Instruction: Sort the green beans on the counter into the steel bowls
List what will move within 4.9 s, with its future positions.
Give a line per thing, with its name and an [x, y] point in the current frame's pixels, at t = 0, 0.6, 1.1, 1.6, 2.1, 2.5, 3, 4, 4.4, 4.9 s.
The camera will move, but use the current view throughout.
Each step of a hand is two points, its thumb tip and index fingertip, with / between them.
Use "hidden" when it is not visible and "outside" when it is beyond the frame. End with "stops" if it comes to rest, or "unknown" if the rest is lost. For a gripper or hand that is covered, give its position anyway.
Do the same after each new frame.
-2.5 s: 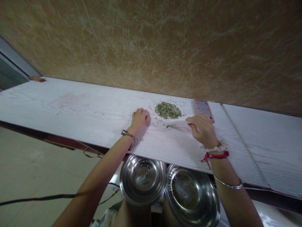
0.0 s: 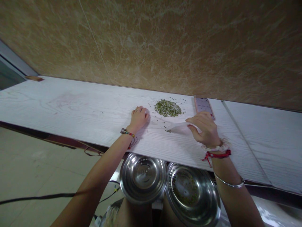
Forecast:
translucent plastic scraper: [180, 127] [182, 127] [182, 126] [182, 125] [179, 128] [179, 128] [179, 131] [195, 158] [203, 174] [180, 124]
left hand: [146, 114]/[146, 111] [146, 114]/[146, 111] [146, 114]/[146, 111] [146, 114]/[147, 111] [146, 114]/[146, 111] [146, 114]/[146, 111] [146, 114]/[146, 111] [160, 123]/[164, 119] [162, 126]/[166, 123] [148, 114]/[149, 110]
right hand: [189, 124]/[185, 124] [191, 124]/[188, 124] [191, 123]/[188, 123] [191, 122]/[188, 122] [187, 124]/[185, 124] [187, 125]/[184, 125] [185, 126]/[183, 128] [210, 157]/[206, 158] [224, 175]/[217, 175] [191, 122]/[187, 121]

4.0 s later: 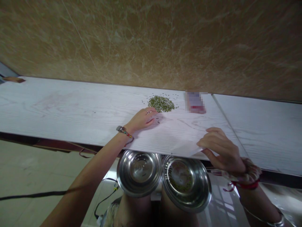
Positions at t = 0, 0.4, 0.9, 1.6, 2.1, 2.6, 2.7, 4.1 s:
translucent plastic scraper: [187, 149] [195, 162] [173, 119] [171, 124] [173, 121] [172, 119] [171, 120] [169, 118]
left hand: [154, 119]/[158, 115] [156, 122]/[160, 119] [143, 112]/[143, 107] stops
right hand: [201, 146]/[197, 148] [212, 161]/[207, 162] [183, 115]/[179, 114] [180, 120]/[176, 120] [181, 117]/[178, 117] [179, 117]/[176, 116] [178, 117]/[175, 117] [176, 116]/[174, 115]

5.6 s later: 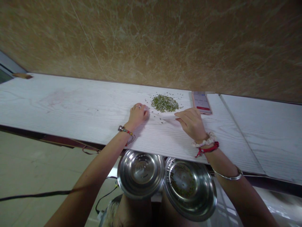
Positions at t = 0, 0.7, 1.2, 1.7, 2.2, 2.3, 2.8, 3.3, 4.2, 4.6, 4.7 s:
translucent plastic scraper: [168, 117] [165, 113] [163, 116] [162, 117] [164, 120] [164, 120] [166, 127] [168, 130] [189, 158] [194, 154] [198, 147]
left hand: [146, 112]/[146, 108] [146, 112]/[146, 108] [146, 112]/[146, 108] [146, 112]/[146, 108] [145, 112]/[146, 108] [146, 112]/[146, 108] [143, 110]/[145, 107] [144, 111]/[146, 107] [158, 124]/[161, 122] [158, 122]/[160, 121] [157, 121]/[159, 121]
right hand: [176, 117]/[173, 117] [172, 111]/[169, 111] [171, 114]/[167, 114] [172, 115]/[167, 116] [171, 117]/[167, 117] [171, 117]/[166, 117] [173, 119]/[169, 122] [173, 121]/[169, 124] [202, 153]/[200, 157] [211, 152]/[207, 152] [216, 149]/[212, 148]

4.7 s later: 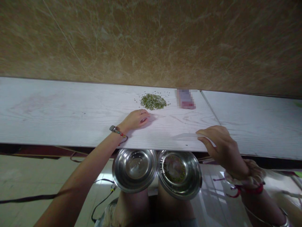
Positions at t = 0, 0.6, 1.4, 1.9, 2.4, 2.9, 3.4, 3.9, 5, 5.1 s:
translucent plastic scraper: [184, 137] [187, 145] [152, 105] [147, 110] [150, 117] [156, 115] [148, 117] [166, 130] [171, 105] [167, 101]
left hand: [148, 119]/[150, 118] [146, 117]/[149, 117] [129, 110]/[131, 105] stops
right hand: [199, 136]/[196, 136] [202, 147]/[198, 145] [158, 103]/[155, 103] [152, 106]/[150, 106] [155, 114]/[153, 113] [164, 114]/[161, 114] [153, 113]/[150, 114] [170, 120]/[168, 124] [179, 101]/[177, 101] [175, 99]/[172, 99]

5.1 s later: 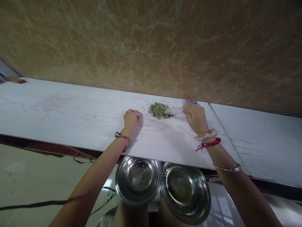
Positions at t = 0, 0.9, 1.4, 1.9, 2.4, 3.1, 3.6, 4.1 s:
translucent plastic scraper: [175, 112] [168, 117] [167, 119] [167, 119] [168, 122] [184, 119] [185, 121] [183, 127]
right hand: [183, 110]/[180, 109] [176, 116]/[173, 116] [175, 118]/[171, 118] [177, 118]/[173, 119] [178, 120]/[174, 121] [193, 120]/[191, 119] [193, 120]/[191, 119] [192, 125]/[190, 126]

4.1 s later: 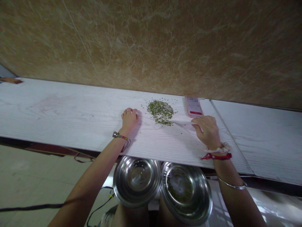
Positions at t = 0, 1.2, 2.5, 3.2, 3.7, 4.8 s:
right hand: [193, 123]/[191, 124] [193, 125]/[190, 126] [196, 126]/[190, 127] [195, 126]/[190, 127] [196, 128]/[192, 129] [195, 129]/[193, 130]

